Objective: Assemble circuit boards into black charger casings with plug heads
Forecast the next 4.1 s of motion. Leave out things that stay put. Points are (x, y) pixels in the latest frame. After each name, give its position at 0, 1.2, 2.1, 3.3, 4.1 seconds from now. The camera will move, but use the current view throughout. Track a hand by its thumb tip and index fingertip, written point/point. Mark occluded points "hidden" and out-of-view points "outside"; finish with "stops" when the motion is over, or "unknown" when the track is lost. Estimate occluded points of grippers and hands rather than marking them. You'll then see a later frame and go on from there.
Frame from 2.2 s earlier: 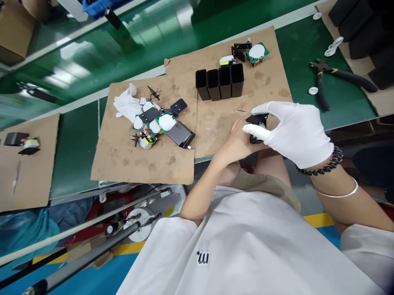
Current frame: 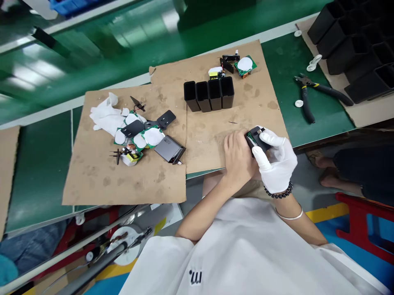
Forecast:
black charger casing: (256, 141) (259, 125) (255, 127) (254, 149) (240, 134)
left hand: (262, 144)/(251, 132) (227, 151)/(225, 141) (258, 144)/(251, 129) (259, 159)/(238, 126) (247, 150)/(231, 128)
right hand: (250, 149)/(259, 136) (253, 145)/(248, 136) (256, 145)/(250, 134) (249, 138)/(244, 131) (253, 121)/(247, 115)

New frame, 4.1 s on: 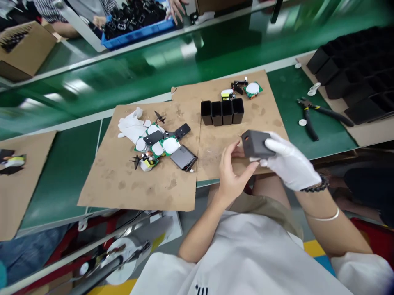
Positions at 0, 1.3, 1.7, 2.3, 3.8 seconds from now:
black charger casing: (257, 144) (254, 28) stops
black charger casing: (238, 111) (238, 111) (238, 111) (238, 111) (255, 154)
left hand: (256, 162)/(241, 141) (255, 159)/(265, 159) (257, 159)/(264, 159) (257, 159)/(265, 159) (259, 161)/(252, 138)
right hand: (262, 136)/(256, 130) (356, 77)/(360, 68) (373, 101)/(377, 87) (304, 95)/(303, 80) (277, 106)/(272, 96)

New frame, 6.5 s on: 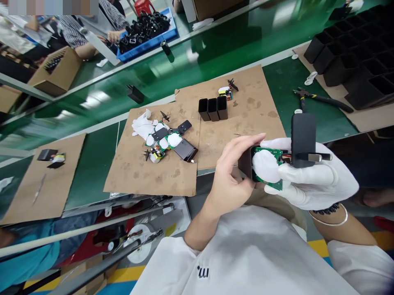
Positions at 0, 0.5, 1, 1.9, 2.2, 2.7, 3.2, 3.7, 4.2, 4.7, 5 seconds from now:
black charger casing: (246, 163) (249, 163) (247, 143) (251, 141) (252, 142) (255, 134) (258, 140) (257, 142) (257, 135) (258, 132) (264, 119)
circuit board with black plug head: hidden hidden (250, 134) (254, 138) (256, 140) hidden hidden hidden hidden hidden hidden
left hand: (267, 169)/(268, 139) (264, 173)/(267, 144) (256, 153)/(248, 132) (255, 148)/(251, 136) (259, 149)/(251, 138) (251, 144)/(248, 128) (259, 144)/(257, 136) (258, 144)/(260, 138) (235, 142)/(235, 138) (239, 145)/(242, 145) (236, 144)/(240, 144)

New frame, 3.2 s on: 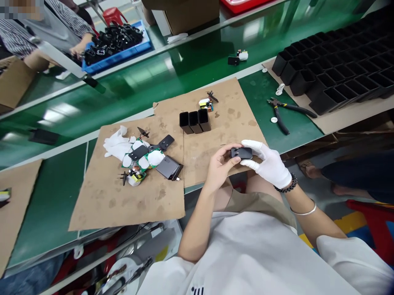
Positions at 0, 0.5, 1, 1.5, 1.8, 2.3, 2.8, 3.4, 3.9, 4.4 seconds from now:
black charger casing: (241, 153) (240, 155) (239, 148) (240, 144) (244, 136) (230, 134) (193, 57) (184, 66) stops
black charger casing: (195, 122) (195, 122) (195, 122) (195, 122) (195, 122) (195, 122) (195, 122) (195, 122) (195, 122) (202, 145)
circuit board with black plug head: (238, 57) (238, 57) (238, 57) (238, 57) (238, 57) (238, 57) (238, 57) (141, 74) (236, 111) (265, 111)
left hand: (243, 156)/(240, 147) (242, 155)/(243, 149) (220, 154)/(220, 150) (224, 157)/(227, 156) (222, 157)/(225, 156) (221, 157)/(226, 157) (217, 154)/(221, 154) (216, 154)/(220, 154) (212, 150)/(214, 142) (210, 149)/(211, 150)
right hand: (241, 161)/(240, 142) (240, 159)/(234, 153) (243, 151)/(239, 144) (244, 150)/(241, 140) (252, 137)/(245, 133) (243, 135)/(238, 132) (199, 52)/(202, 55) (176, 85)/(176, 82) (239, 118)/(246, 112) (251, 113)/(253, 110)

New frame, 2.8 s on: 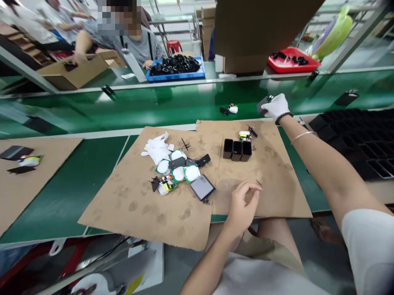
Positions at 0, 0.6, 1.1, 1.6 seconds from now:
black charger casing: (264, 106) (252, 109) stops
black charger casing: (237, 150) (237, 150) (237, 150) (242, 176)
circuit board with black plug head: (230, 109) (222, 112) (276, 151) (288, 152)
left hand: (257, 191)/(263, 193) (255, 190)/(261, 193) (252, 185)/(256, 178) (252, 185)/(253, 186)
right hand: (256, 98)/(255, 99) (224, 114)/(224, 111) (280, 160)/(285, 156) (295, 161)/(295, 158)

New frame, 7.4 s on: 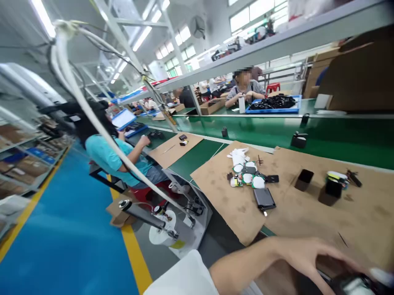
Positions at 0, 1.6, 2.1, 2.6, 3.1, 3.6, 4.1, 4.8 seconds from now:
black charger casing: (342, 286) hidden hidden outside outside outside outside outside

